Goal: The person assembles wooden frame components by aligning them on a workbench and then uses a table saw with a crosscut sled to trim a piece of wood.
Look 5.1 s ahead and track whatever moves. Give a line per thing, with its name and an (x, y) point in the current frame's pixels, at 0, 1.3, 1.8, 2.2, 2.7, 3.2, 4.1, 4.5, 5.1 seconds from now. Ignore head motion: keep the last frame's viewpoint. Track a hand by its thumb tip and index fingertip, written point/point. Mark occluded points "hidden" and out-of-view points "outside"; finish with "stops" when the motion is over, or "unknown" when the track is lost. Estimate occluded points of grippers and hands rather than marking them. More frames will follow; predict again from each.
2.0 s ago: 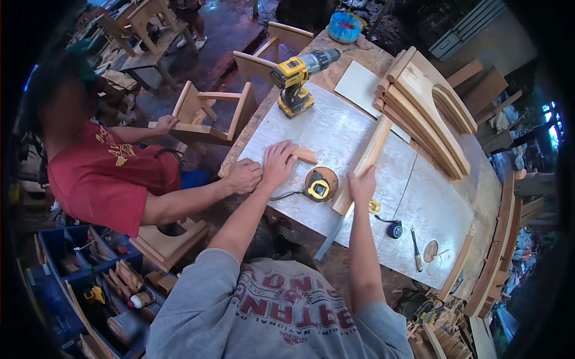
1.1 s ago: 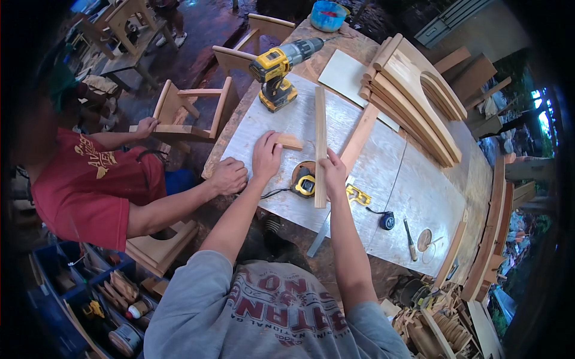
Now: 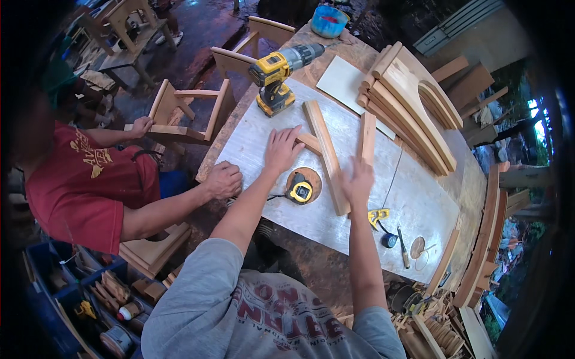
long flat wooden slat: (366, 158) (270, 127) (266, 135) (264, 140) (264, 137) (266, 137) (256, 143) (253, 142) (252, 140)
left hand: (302, 144)/(299, 128) (254, 122)/(258, 118) (255, 135)/(256, 126) (295, 146)/(291, 117) (300, 142)/(293, 120) (302, 142)/(292, 124) (301, 142)/(293, 120) (300, 142)/(293, 120) (300, 141)/(289, 123)
right hand: (346, 175)/(356, 158) (322, 164)/(333, 150) (328, 180)/(336, 163) (317, 159)/(328, 143) (326, 153)/(331, 138) (319, 151)/(329, 142) (323, 151)/(331, 140) stops

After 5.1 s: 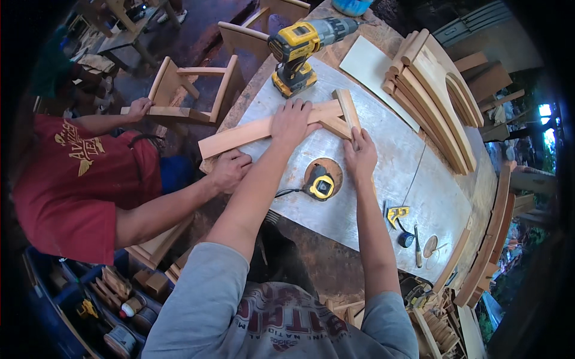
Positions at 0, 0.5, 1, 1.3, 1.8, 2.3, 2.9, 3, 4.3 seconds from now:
left hand: (320, 128)/(308, 106) (320, 128)/(307, 107) (319, 129)/(307, 109) (318, 128)/(307, 108) (311, 131)/(310, 101) (288, 202)/(285, 185) (256, 262)/(251, 258) (256, 264)/(251, 260) (246, 253)/(244, 250)
right hand: (349, 142)/(355, 129) (356, 123)/(355, 135) (362, 114)/(356, 124) (389, 115)/(383, 126) (308, 253)/(305, 257) (329, 201)/(329, 208) (300, 310)/(273, 322) outside (368, 141)/(372, 127)

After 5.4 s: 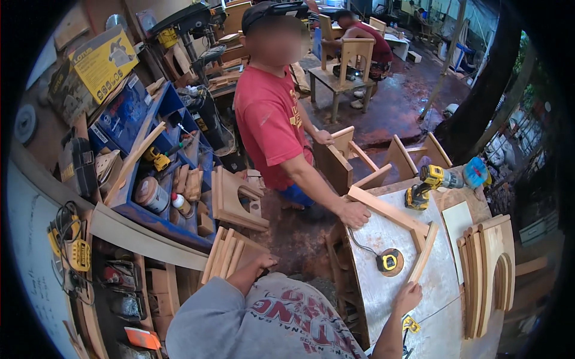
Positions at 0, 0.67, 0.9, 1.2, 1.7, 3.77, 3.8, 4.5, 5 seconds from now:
left hand: (279, 261)/(277, 261) (284, 265)/(283, 264) (283, 264)/(281, 263) (283, 265)/(281, 264) (283, 265)/(280, 265) (300, 270)/(297, 269) stops
right hand: (413, 285)/(414, 286) (413, 284)/(413, 287) (414, 284)/(413, 287) (414, 284)/(414, 287) (414, 283)/(414, 287) (415, 253)/(415, 244) (415, 253)/(415, 244) (415, 254)/(414, 247) (385, 273)/(382, 272)

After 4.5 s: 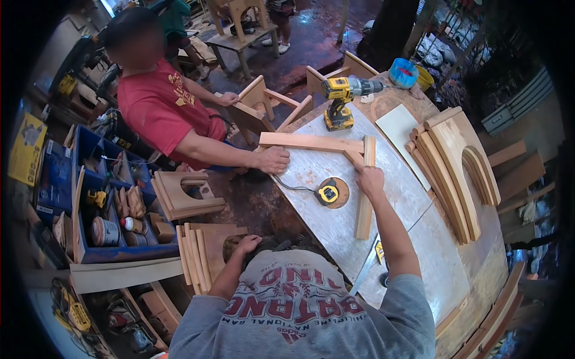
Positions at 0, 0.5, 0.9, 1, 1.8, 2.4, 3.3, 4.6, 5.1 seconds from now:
short mitered wooden brace: (354, 159) (355, 160) (355, 160) (355, 160) (354, 158) (347, 157) (315, 164) (353, 163) (358, 162)
left hand: (261, 239)/(260, 238) (259, 236)/(257, 236) (264, 229)/(261, 232) (264, 224)/(262, 224) (229, 225)/(233, 228) (241, 211)/(243, 209) unknown
right hand: (361, 174)/(357, 168) (330, 206)/(329, 206) (332, 219)/(332, 219) (350, 203)/(350, 202) (362, 168)/(370, 160) (356, 164)/(357, 166) (326, 179)/(338, 167) (356, 172)/(364, 166) (359, 171)/(374, 161)

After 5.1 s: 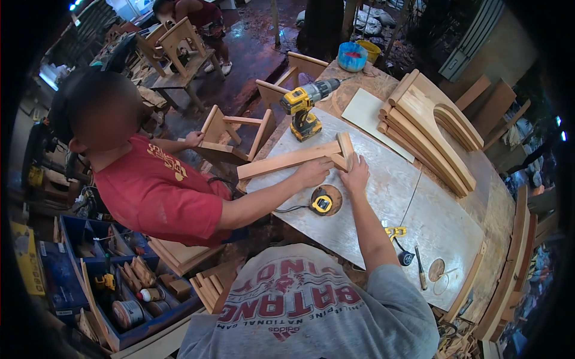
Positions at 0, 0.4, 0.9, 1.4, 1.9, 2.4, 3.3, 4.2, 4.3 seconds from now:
right hand: (343, 169)/(353, 154) (347, 177)/(352, 165) (357, 213)/(360, 200) stops

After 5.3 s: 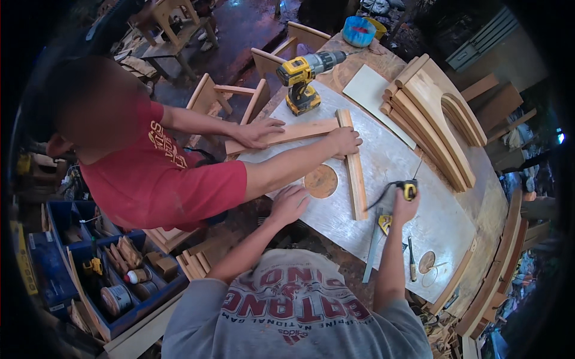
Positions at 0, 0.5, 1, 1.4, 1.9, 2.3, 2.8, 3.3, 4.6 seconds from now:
short mitered wooden brace: hidden (324, 148) (325, 145) (328, 141) (331, 140) (328, 140) (329, 139) stops
left hand: (308, 199)/(307, 192) (329, 166)/(323, 158) (330, 162)/(324, 153) (334, 163)/(328, 153) (337, 159)/(333, 143) (326, 168)/(325, 147) (250, 240)/(250, 237) (228, 253)/(232, 256) (233, 242)/(235, 246)
right hand: (396, 191)/(414, 188) (357, 185)/(371, 167) (351, 183)/(362, 163) (351, 184)/(362, 163) (350, 185)/(362, 163) (349, 182)/(361, 161) (316, 183)/(320, 176) (325, 173)/(330, 166) (316, 167)/(321, 159)

